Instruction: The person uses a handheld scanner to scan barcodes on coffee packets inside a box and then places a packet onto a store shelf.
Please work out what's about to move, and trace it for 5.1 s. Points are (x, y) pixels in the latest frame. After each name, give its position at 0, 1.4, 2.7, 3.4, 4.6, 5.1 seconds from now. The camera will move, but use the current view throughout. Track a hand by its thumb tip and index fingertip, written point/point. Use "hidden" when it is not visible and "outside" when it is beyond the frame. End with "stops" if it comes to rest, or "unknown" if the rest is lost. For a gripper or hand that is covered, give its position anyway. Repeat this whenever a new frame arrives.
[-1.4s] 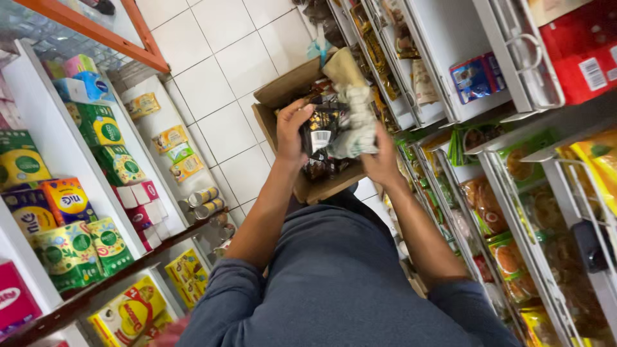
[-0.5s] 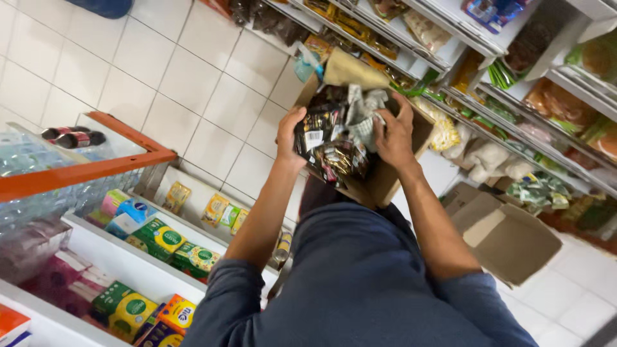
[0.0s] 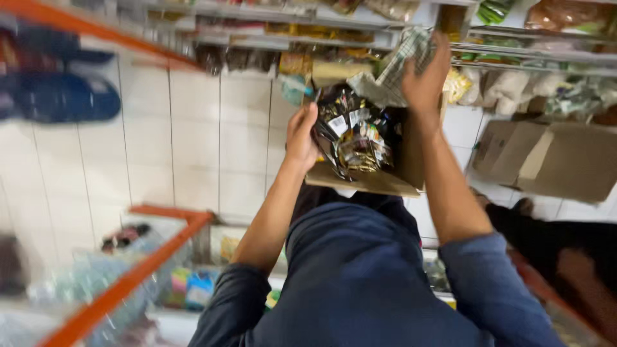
open cardboard box: (366, 130) (360, 148) stops
checkered cloth: (395, 69) (371, 103) stops
strip of black coffee packets: (339, 125) (353, 118) (301, 145) (308, 144) (319, 159) (313, 156)
black handheld barcode scanner: hidden (378, 117) (336, 171) (317, 195) (351, 181) (334, 176)
left hand: (312, 109)/(320, 111) (356, 114)/(355, 111) (281, 162)/(284, 166) (308, 124)/(316, 125) (309, 169)/(317, 160) (306, 146)/(314, 148)
right hand: (411, 47)/(431, 32) (365, 125)/(387, 117) (307, 164)/(321, 162) (295, 201)/(307, 194) (329, 176)/(340, 171) (310, 171)/(316, 173)

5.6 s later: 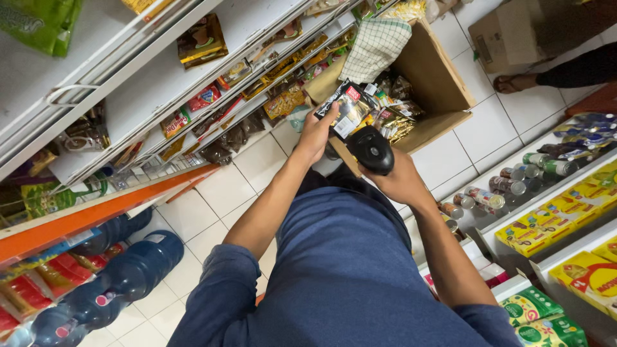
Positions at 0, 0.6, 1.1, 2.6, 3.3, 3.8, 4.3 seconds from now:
strip of black coffee packets: (349, 109) (343, 116) (343, 125) (339, 122) (351, 121) (333, 104) (337, 114)
black handheld barcode scanner: (371, 150) (392, 138) (386, 120) (396, 126) (389, 134) (366, 142) (385, 134)
left hand: (336, 105)/(343, 100) (333, 112)/(337, 103) (326, 118)/(341, 115) (332, 122)/(340, 116) (339, 109)/(337, 104) (319, 105)/(337, 101) (315, 110)/(338, 107)
right hand: (361, 169)/(365, 156) (375, 153)/(378, 146) (362, 134)/(374, 116) (373, 140)/(382, 137) (362, 146)/(373, 133) (348, 157)/(349, 153) (362, 147)/(367, 139)

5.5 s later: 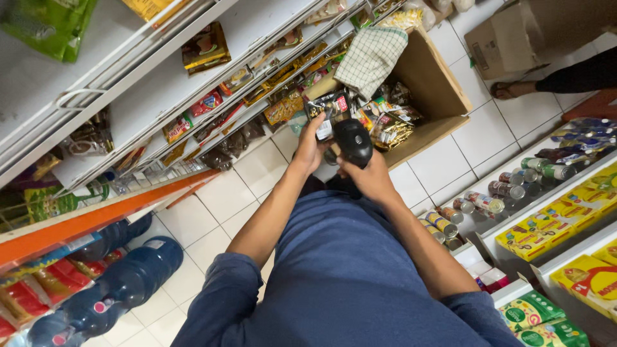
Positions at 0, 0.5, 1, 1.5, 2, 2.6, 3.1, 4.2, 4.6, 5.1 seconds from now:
strip of black coffee packets: (329, 114) (331, 119) (321, 124) (273, 128) (229, 127) (209, 132) (200, 137) (182, 130) (182, 138) (175, 141)
black handheld barcode scanner: (353, 143) (380, 135) (369, 124) (305, 125) (238, 138) (241, 129) (228, 123) (209, 145) (218, 119) (195, 118)
left hand: (321, 116)/(332, 114) (315, 117)/(332, 116) (295, 120)/(321, 113) (263, 132)/(278, 122) (206, 131)/(213, 114) (193, 132)/(217, 122) (187, 137)/(211, 124) (155, 149)/(185, 128) (161, 150)/(183, 133) (182, 159)/(170, 132)
right hand: (340, 162)/(342, 157) (360, 152)/(363, 146) (348, 137)/(354, 127) (278, 144)/(287, 130) (223, 160)/(230, 144) (225, 150)/(231, 145) (209, 142)/(217, 134) (199, 162)/(207, 159) (206, 138)/(213, 122) (183, 146)/(191, 127)

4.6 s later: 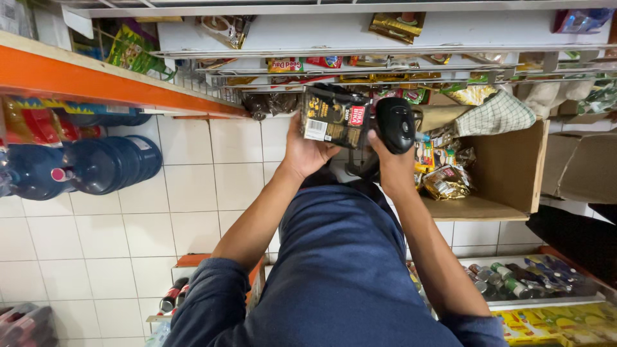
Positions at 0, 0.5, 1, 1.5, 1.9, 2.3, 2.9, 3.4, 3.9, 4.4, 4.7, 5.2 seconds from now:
checkered cloth: (496, 115) (496, 115) (496, 115) (496, 115) (496, 115) (496, 115) (496, 115) (496, 115) (495, 123) (466, 145) (455, 132) (414, 156)
strip of black coffee packets: (335, 117) (327, 115) (325, 111) (326, 112) (326, 117) (341, 118) (357, 117) (402, 128) (445, 148) (448, 147) (451, 166) (412, 185)
black handheld barcode scanner: (394, 125) (379, 114) (377, 132) (368, 142) (385, 124) (402, 127) (414, 149) (439, 171) (499, 131) (536, 188) (531, 165) (485, 191)
left hand: (297, 110)/(333, 110) (318, 133)/(312, 98) (293, 108)/(323, 102) (291, 106)/(329, 104) (309, 111)/(342, 113) (323, 114)/(330, 107) (338, 120)/(337, 109) (385, 134)/(368, 119) (436, 147)/(427, 132) (436, 137)/(436, 130) (450, 166)/(454, 148) (401, 175)/(415, 176)
right hand: (371, 134)/(381, 123) (351, 130)/(362, 116) (352, 149)/(357, 146) (345, 159)/(348, 156) (360, 136)/(367, 122) (373, 138)/(385, 119) (386, 158)/(400, 148) (417, 181)/(421, 171) (488, 132)/(481, 132) (501, 185)/(513, 174) (496, 174)/(508, 163) (455, 202)/(466, 183)

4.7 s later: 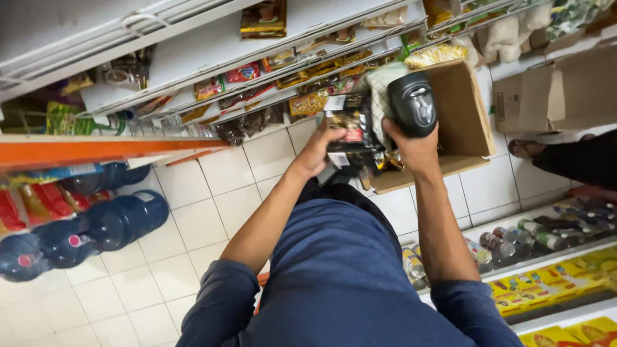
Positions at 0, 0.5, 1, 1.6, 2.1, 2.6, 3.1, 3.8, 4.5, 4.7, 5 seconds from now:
checkered cloth: (384, 96) (362, 132) (395, 117) (385, 82) (398, 44) stops
strip of black coffee packets: (349, 130) (328, 162) (319, 162) (321, 158) (280, 144) outside outside outside outside outside outside
black handheld barcode scanner: (412, 105) (389, 144) (450, 124) (386, 120) (340, 144) (147, 109) outside outside outside outside outside
left hand: (343, 131)/(350, 112) (313, 153)/(329, 150) (293, 151)/(307, 146) (296, 147)/(314, 143) (277, 144)/(264, 117) (67, 155)/(9, 116) outside outside outside outside outside
right hand: (383, 125)/(393, 110) (365, 164)/(371, 142) (417, 131)/(434, 120) (366, 133)/(376, 123) (309, 163)/(320, 143) (133, 156)/(124, 106) outside outside outside outside outside

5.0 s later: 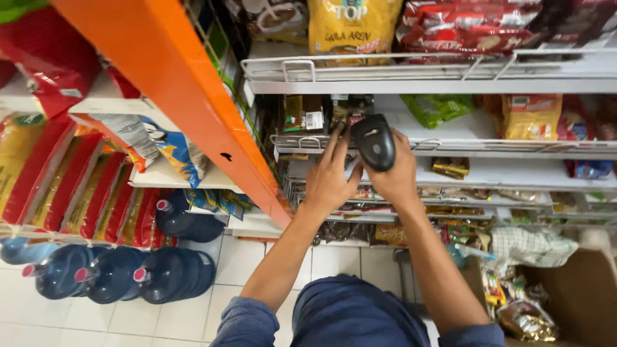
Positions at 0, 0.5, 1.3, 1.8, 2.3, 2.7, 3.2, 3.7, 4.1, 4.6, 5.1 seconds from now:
checkered cloth: (530, 248) (530, 248) (530, 248) (530, 248) (530, 248) (530, 248) (530, 248) (530, 248) (474, 247) (537, 284) (489, 328)
black handheld barcode scanner: (373, 143) (479, 216) (541, 330) (548, 332) outside outside outside (576, 329) (541, 337) (541, 337) hidden
strip of gold coffee packets: hidden hidden (499, 308) (509, 310) (564, 328) (560, 331) (556, 317) (514, 297) (521, 300) (547, 299) (590, 305)
left hand: (360, 167)/(347, 130) (443, 224)/(448, 206) (497, 346)/(491, 328) outside/(494, 329) outside/(541, 303) (555, 346)/(549, 308) (543, 318)/(540, 290) (508, 282)/(505, 270) (503, 297)/(499, 274) (543, 318)/(527, 271) (587, 332)/(575, 279)
right hand: (362, 155)/(372, 133) (439, 221)/(447, 209) (512, 320)/(509, 324) (514, 326)/(515, 324) outside outside outside (544, 334)/(547, 334) (526, 264)/(552, 270) outside (568, 327)/(565, 314)

